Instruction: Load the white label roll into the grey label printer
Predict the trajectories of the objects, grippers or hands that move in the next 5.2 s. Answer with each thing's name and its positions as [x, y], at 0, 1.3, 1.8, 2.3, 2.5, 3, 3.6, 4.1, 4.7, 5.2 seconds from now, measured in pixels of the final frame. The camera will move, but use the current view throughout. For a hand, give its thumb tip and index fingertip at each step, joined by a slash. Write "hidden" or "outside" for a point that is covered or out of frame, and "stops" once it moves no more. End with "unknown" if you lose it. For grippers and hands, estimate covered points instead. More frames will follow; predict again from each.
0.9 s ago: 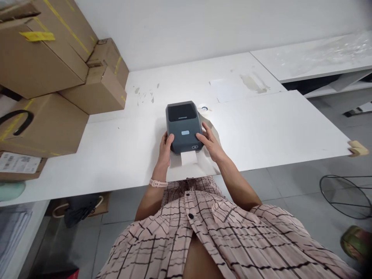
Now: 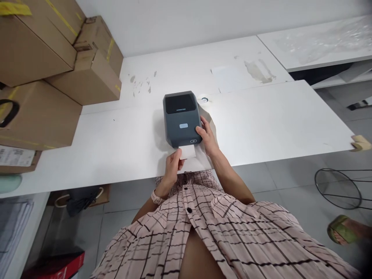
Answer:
grey label printer: [183, 120] [180, 117] [181, 106] [180, 105] [180, 104] [180, 104] stops
narrow white label roll: [187, 152] [181, 124] [181, 124] [182, 123] [181, 122] [211, 128] [221, 116] stops
wide white label roll: [205, 102] [205, 102] [205, 102] [205, 102] [205, 102] [205, 102] [205, 102] [205, 102] [180, 116] [177, 118]
left hand: [181, 149]/[182, 162] [157, 112]/[150, 101] [174, 121]/[167, 108] [171, 122]/[159, 105] [170, 122]/[159, 106] [169, 121]/[160, 107] stops
right hand: [196, 125]/[199, 114] [203, 94]/[205, 68] [180, 102]/[176, 100] [181, 120]/[177, 121] [179, 122]/[177, 121] [218, 134]/[202, 117] [224, 116]/[223, 99] [204, 109]/[204, 97] [175, 126]/[171, 111] [177, 153]/[172, 135]

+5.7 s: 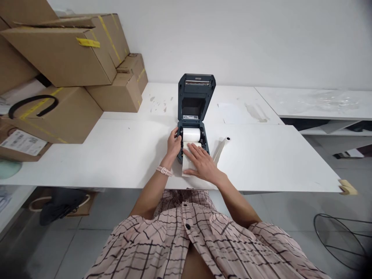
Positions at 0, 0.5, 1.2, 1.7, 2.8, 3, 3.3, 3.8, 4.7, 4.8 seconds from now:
grey label printer: [193, 123] [193, 125] [194, 137] [194, 136] [195, 136] [195, 137] [194, 138] [194, 139] [192, 123] [192, 122]
wide white label roll: [191, 136] [194, 170] stops
left hand: [180, 136]/[178, 127] [188, 151]/[177, 139] [183, 140]/[174, 134] [185, 144]/[175, 135] [176, 157]/[175, 154] [179, 149]/[176, 141] [177, 150]/[175, 142] [174, 150]/[175, 142] [181, 139]/[179, 132] [181, 138]/[179, 132]
right hand: [183, 172]/[182, 149] [219, 84]/[215, 74] [204, 145]/[212, 134] [204, 148]/[209, 138] [191, 149]/[188, 136] [198, 148]/[199, 135] [211, 152]/[214, 140] [215, 151]/[212, 144] [202, 93]/[209, 73] [192, 110]/[193, 93]

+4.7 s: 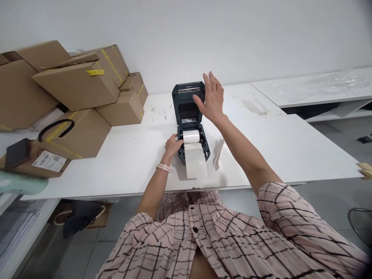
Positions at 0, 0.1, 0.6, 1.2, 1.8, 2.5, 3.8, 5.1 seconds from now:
narrow white label roll: [221, 144] [221, 144] [221, 144] [221, 144] [225, 140] hidden [191, 143] [192, 142]
wide white label roll: [191, 137] [191, 137] [191, 137] [213, 123] [211, 126] stops
left hand: [182, 142]/[179, 136] [182, 141]/[179, 136] [181, 141]/[181, 137] [181, 142]/[181, 137] [181, 142]/[181, 136] [182, 142]/[181, 136] [187, 139]/[181, 134] [197, 147]/[197, 142]
right hand: [192, 97]/[197, 79] [186, 113]/[186, 98] [188, 144]/[181, 129] [208, 125]/[213, 116] [226, 146]/[223, 139] unknown

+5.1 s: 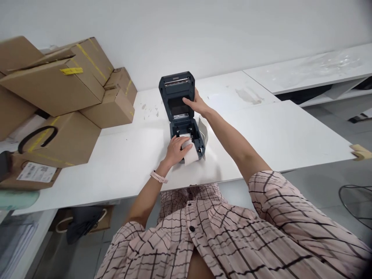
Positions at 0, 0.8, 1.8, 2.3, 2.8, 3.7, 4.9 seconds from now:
grey label printer: hidden [182, 117] [183, 121] [185, 123] [186, 137] [187, 136] [183, 123]
narrow white label roll: [185, 139] [186, 139] [186, 139] [186, 139] [191, 164] [193, 163] [186, 139]
left hand: [191, 144]/[191, 139] [193, 150]/[193, 140] [192, 158]/[194, 154] [183, 167]/[186, 161] [181, 143]/[174, 136] [189, 159]/[186, 170] [179, 134]/[172, 124]

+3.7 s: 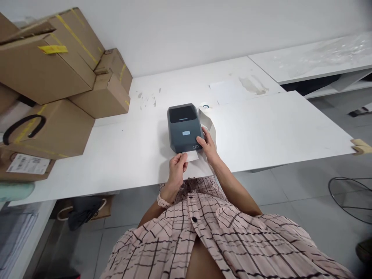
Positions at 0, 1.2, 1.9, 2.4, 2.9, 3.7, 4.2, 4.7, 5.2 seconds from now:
grey label printer: [185, 129] [182, 114] stops
narrow white label roll: [191, 157] [185, 132] [185, 131] [214, 123] [227, 123] [225, 125] stops
wide white label roll: [205, 110] [205, 110] [205, 110] [205, 110] [205, 110] [204, 97] [179, 127] stops
left hand: [188, 153]/[184, 164] [178, 126]/[170, 115] [175, 134]/[172, 116] [174, 133]/[171, 117] [175, 133]/[172, 118] [174, 134]/[172, 118] [174, 135]/[171, 118] [174, 134]/[171, 119] [174, 133]/[174, 122]
right hand: [197, 136]/[201, 126] [187, 80]/[198, 54] [186, 129]/[182, 131] [215, 130]/[206, 123] [229, 128]/[225, 117] [199, 108]/[197, 98] [181, 135]/[177, 124] [183, 144]/[177, 137] [183, 148]/[177, 142]

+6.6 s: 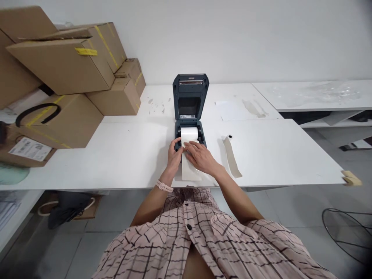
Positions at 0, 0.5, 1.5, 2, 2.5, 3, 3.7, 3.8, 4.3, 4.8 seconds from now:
grey label printer: [190, 121] [189, 121] [191, 123] [193, 134] [192, 136] stops
wide white label roll: [189, 135] [189, 135] [196, 162] [196, 162] [196, 162] [196, 162] [198, 169] [198, 168] [195, 170] [195, 170]
left hand: [183, 147]/[181, 139] [184, 147]/[181, 140] [188, 151]/[177, 137] [176, 146]/[165, 140] [183, 143]/[180, 137] [183, 144]/[179, 140] [198, 168]/[196, 175] [198, 167]/[195, 175] [177, 151]/[174, 145] [176, 143]/[172, 136]
right hand: [186, 155]/[182, 149] [188, 154]/[183, 145] [215, 76]/[206, 77] [207, 130]/[199, 128] [202, 143]/[204, 135] [202, 145]/[205, 136] [203, 144]/[204, 136] [203, 144]/[207, 133] [189, 151]/[185, 143] [207, 142]/[204, 130]

